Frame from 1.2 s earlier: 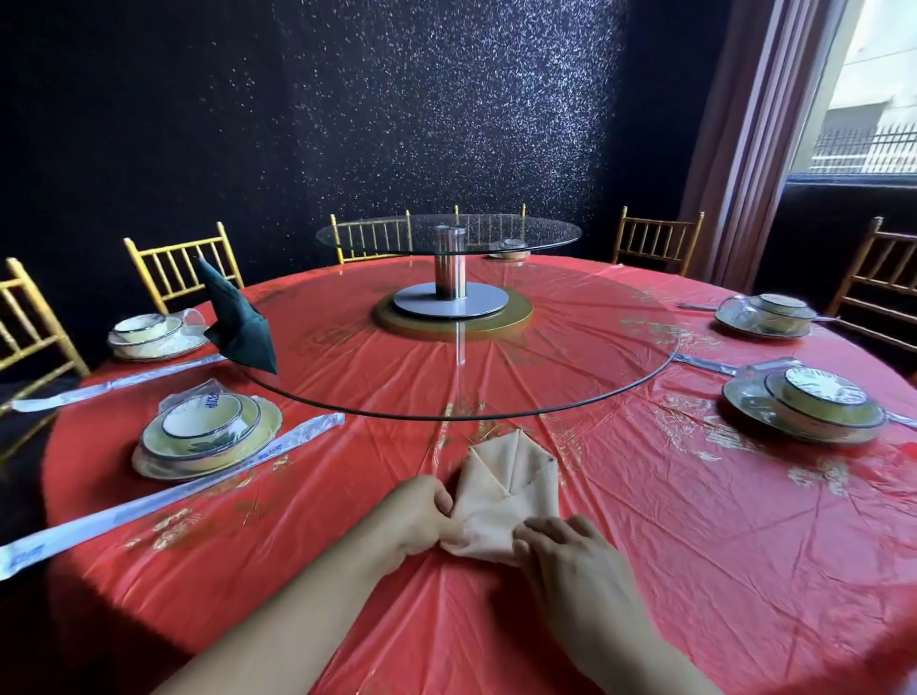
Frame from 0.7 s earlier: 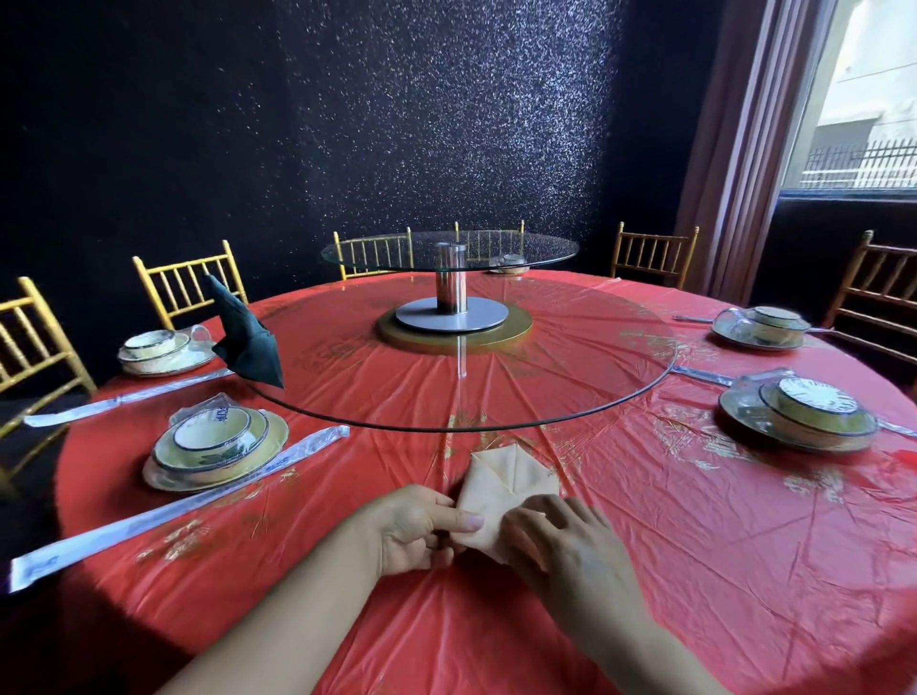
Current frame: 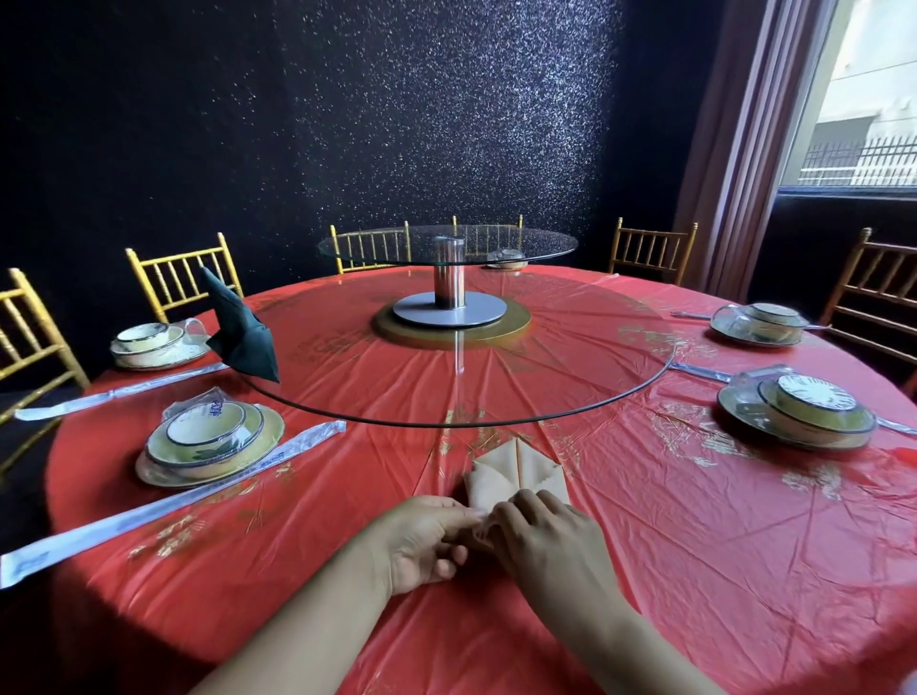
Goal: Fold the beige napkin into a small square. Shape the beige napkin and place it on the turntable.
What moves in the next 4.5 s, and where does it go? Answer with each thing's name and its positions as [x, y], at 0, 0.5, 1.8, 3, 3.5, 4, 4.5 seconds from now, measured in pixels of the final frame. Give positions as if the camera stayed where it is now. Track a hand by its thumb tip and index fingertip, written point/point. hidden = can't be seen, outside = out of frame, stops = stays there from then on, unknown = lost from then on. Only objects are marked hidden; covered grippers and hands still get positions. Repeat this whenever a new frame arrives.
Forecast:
beige cloth napkin: [514, 484] [515, 498] [540, 432] [552, 432] [549, 443] [544, 444] [583, 410]
left hand: [491, 513]/[478, 521] [488, 529]/[478, 525] [582, 526]/[561, 478] [560, 448]/[510, 436] [496, 454]/[507, 454] [490, 452]/[495, 447] [542, 413]/[550, 418]
right hand: [489, 533]/[505, 538] [530, 537]/[520, 537] [532, 447]/[538, 505] [558, 439]/[564, 437] [600, 427]/[572, 437] [596, 430]/[561, 457] [633, 392]/[602, 410]

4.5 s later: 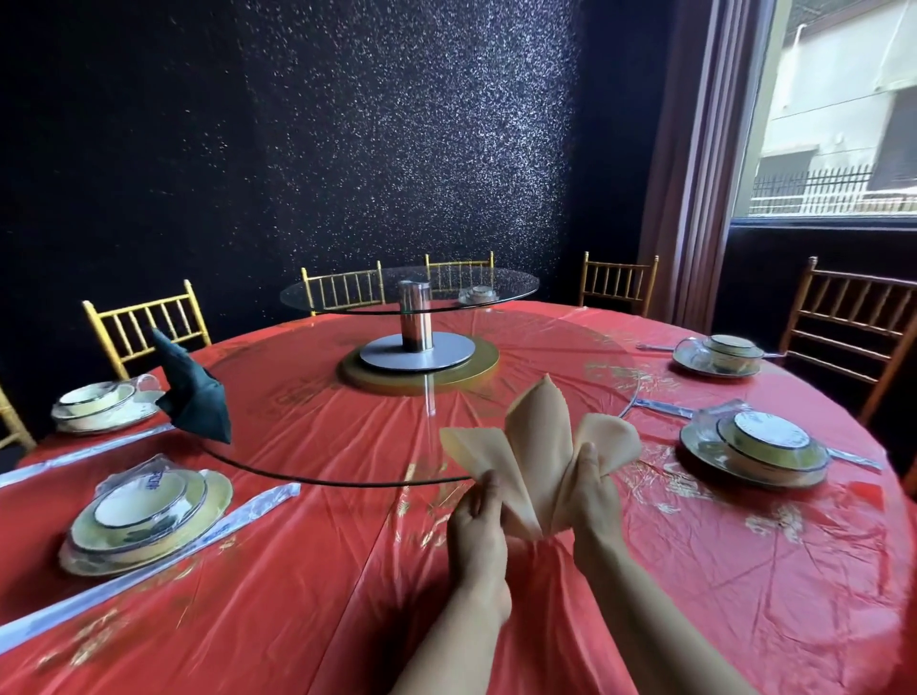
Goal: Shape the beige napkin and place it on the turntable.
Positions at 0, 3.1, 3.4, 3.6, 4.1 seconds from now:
beige cloth napkin: [540, 463] hidden hidden [610, 358] [616, 348]

